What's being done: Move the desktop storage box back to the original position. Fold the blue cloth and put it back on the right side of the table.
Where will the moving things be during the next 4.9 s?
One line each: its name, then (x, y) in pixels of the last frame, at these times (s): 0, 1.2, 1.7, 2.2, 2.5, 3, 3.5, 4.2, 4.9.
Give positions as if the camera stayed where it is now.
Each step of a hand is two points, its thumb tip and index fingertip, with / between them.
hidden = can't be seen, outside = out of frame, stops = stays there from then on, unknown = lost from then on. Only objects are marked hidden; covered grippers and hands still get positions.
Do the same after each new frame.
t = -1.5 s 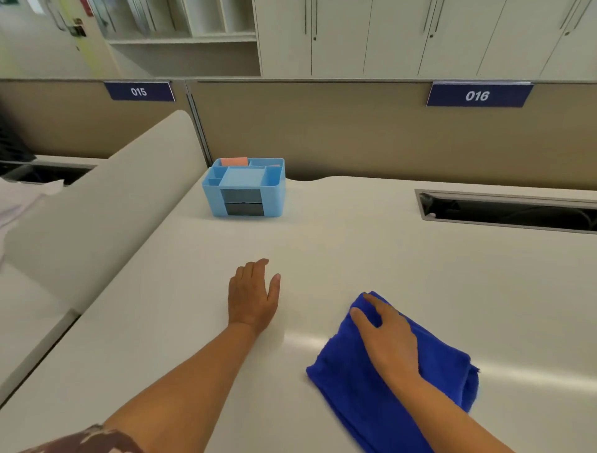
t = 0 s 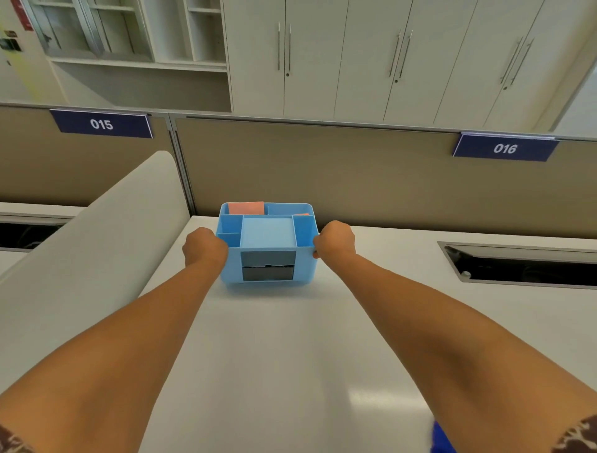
light blue desktop storage box: (268, 244) (412, 243) (409, 245) (404, 242) stops
blue cloth: (440, 440) (440, 440) (440, 440) (440, 440) (440, 440) outside outside outside outside
left hand: (218, 244)/(213, 244) (382, 239)/(373, 235) (382, 242)/(372, 238) (377, 237)/(362, 248) (414, 308)/(393, 296) (466, 427)/(449, 434) outside outside outside
right hand: (317, 246)/(319, 245) (468, 242)/(471, 248) (469, 245)/(476, 249) (483, 235)/(486, 245) (475, 287)/(475, 280) outside/(503, 451) outside/(538, 409) outside outside

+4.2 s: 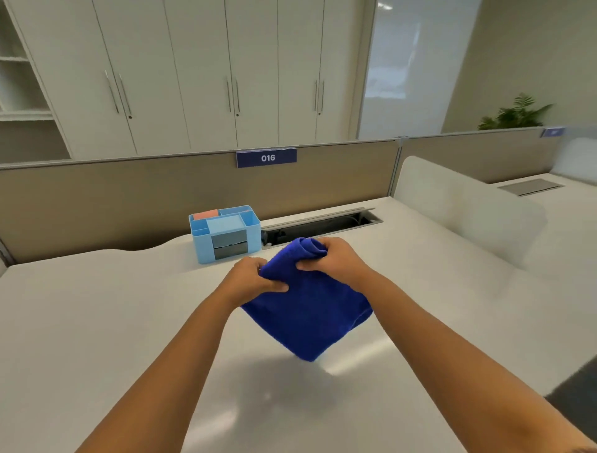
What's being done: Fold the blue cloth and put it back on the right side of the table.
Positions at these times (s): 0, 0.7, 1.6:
blue cloth: (306, 299) (399, 234) (405, 240)
left hand: (288, 284)/(279, 276) (389, 212)/(388, 212) (403, 206)/(400, 208)
right hand: (296, 263)/(298, 254) (439, 200)/(444, 199) (433, 202)/(435, 203)

